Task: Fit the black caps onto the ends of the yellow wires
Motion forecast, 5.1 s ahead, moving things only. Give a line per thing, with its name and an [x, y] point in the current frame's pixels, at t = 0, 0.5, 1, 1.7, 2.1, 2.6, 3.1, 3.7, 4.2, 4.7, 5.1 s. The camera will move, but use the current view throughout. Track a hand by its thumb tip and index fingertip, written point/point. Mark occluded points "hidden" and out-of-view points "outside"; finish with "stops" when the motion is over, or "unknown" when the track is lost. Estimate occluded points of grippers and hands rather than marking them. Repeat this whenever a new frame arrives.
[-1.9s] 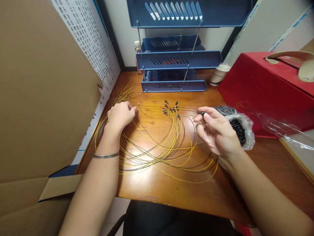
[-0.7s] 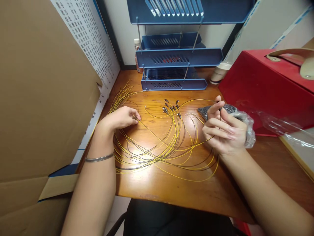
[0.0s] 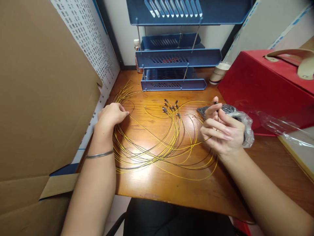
small black cap: [216, 103] [216, 104] [224, 102] [230, 102] [228, 103] [224, 105] [189, 117] [183, 121] stops
yellow and black wire pair: [173, 147] [172, 145] [174, 144] [176, 143] [176, 145] [176, 147] [199, 149] [199, 142] [196, 139] [194, 137] [194, 137]
left hand: [129, 113]/[125, 113] [130, 112]/[126, 113] [116, 116]/[115, 109] [119, 113]/[118, 111] [117, 107]/[115, 105] [130, 110]/[130, 104] [170, 111]/[170, 111] [179, 123]/[177, 125] [173, 116]/[172, 119] [178, 120]/[181, 113] [181, 123]/[181, 123]
right hand: [216, 110]/[218, 96] [215, 110]/[214, 96] [223, 108]/[220, 93] [230, 109]/[235, 93] [228, 109]/[228, 104] [223, 107]/[218, 103] [191, 119]/[185, 114] [184, 122]/[183, 121] [187, 120]/[187, 120] stops

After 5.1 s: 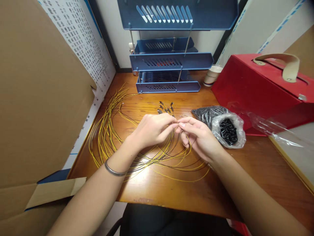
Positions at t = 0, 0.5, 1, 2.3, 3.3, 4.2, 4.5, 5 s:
yellow and black wire pair: [188, 139] [186, 136] [188, 133] [186, 131] stops
left hand: [175, 126]/[175, 125] [170, 117]/[168, 118] [167, 116]/[173, 103] [172, 118]/[172, 118] [178, 124]/[182, 125] [169, 117]/[175, 115] [173, 119]/[177, 110] [174, 121]/[176, 121]
right hand: [179, 124]/[180, 124] [180, 123]/[180, 123] [183, 123]/[183, 122] stops

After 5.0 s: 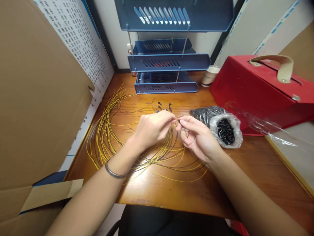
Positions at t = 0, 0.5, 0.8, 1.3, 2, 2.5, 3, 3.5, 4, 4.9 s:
yellow and black wire pair: [185, 131] [185, 131] [174, 119] [169, 114] [173, 118] [178, 121] [176, 120] [174, 118] [172, 116] [174, 121]
left hand: [172, 122]/[174, 122] [169, 117]/[169, 118] [163, 112]/[163, 113] [155, 107]/[154, 107] [163, 116]/[168, 104] [173, 127]/[182, 121] [173, 123]/[174, 124] [170, 118]/[169, 119] [166, 115]/[165, 115] [172, 124]/[176, 121]
right hand: [180, 121]/[182, 121] [180, 122]/[182, 121] [180, 122]/[182, 121] [180, 123]/[182, 122] [180, 122]/[182, 122] [180, 121]/[181, 122] [178, 123]/[179, 122] [178, 122]/[180, 122] [178, 122]/[180, 122] [175, 125]/[171, 121]

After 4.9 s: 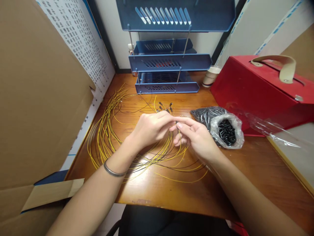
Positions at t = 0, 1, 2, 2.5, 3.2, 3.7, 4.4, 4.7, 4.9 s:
small black cap: [176, 123] [181, 119] stops
left hand: [173, 124]/[176, 121] [168, 118]/[167, 119] [172, 121]/[175, 119] [169, 119]/[171, 119] [169, 117]/[169, 115] [172, 121]/[174, 120] [175, 119]/[176, 119] [177, 120]/[176, 118] [178, 121]/[175, 119]
right hand: [175, 125]/[172, 121] [179, 120]/[178, 117] stops

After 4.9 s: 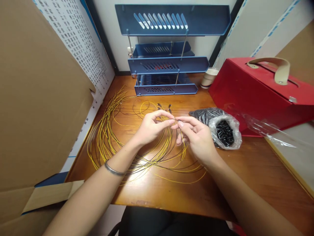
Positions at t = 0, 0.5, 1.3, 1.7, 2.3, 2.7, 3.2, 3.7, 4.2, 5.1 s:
yellow and black wire pair: [175, 119] [174, 119] [173, 119] [172, 117] [169, 113] [173, 117] [173, 120] [172, 119] [173, 121] [171, 118]
left hand: [176, 122]/[173, 120] [173, 120]/[172, 120] [174, 119]/[173, 123] [171, 116]/[170, 119] [163, 108]/[160, 112] [167, 120]/[170, 116] [171, 124]/[171, 124] [168, 121]/[167, 121] [171, 124]/[171, 123] [167, 119]/[167, 119]

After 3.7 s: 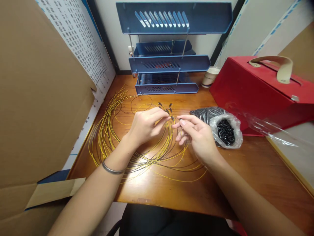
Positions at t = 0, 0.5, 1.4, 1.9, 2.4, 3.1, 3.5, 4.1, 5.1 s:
yellow and black wire pair: [173, 117] [174, 119] [171, 116] [171, 117] [173, 119] [172, 119] [168, 116] [167, 114] [175, 124]
left hand: [169, 119]/[168, 120] [172, 122]/[172, 121] [168, 118]/[168, 118] [167, 117]/[167, 117] [172, 122]/[172, 123] [170, 120]/[169, 121] [166, 116]/[165, 117] [166, 117]/[165, 117] [173, 126]/[174, 125]
right hand: [179, 121]/[177, 119] [178, 121]/[176, 121] [178, 121]/[176, 119] [178, 120]/[177, 119] [176, 122]/[176, 122] [176, 122]/[176, 123] [176, 122]/[177, 122] [209, 111]/[216, 105] [177, 129]/[177, 132]

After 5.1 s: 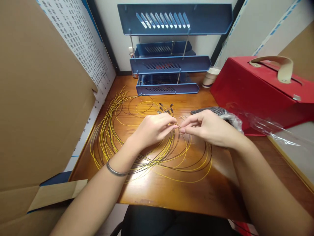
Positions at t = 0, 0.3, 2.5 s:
yellow and black wire pair: [177, 125] [169, 117] [149, 112]
left hand: [175, 127]/[175, 125] [165, 119]/[168, 118] [146, 86]/[153, 96]
right hand: [179, 129]/[179, 132] [186, 147]/[186, 151] unknown

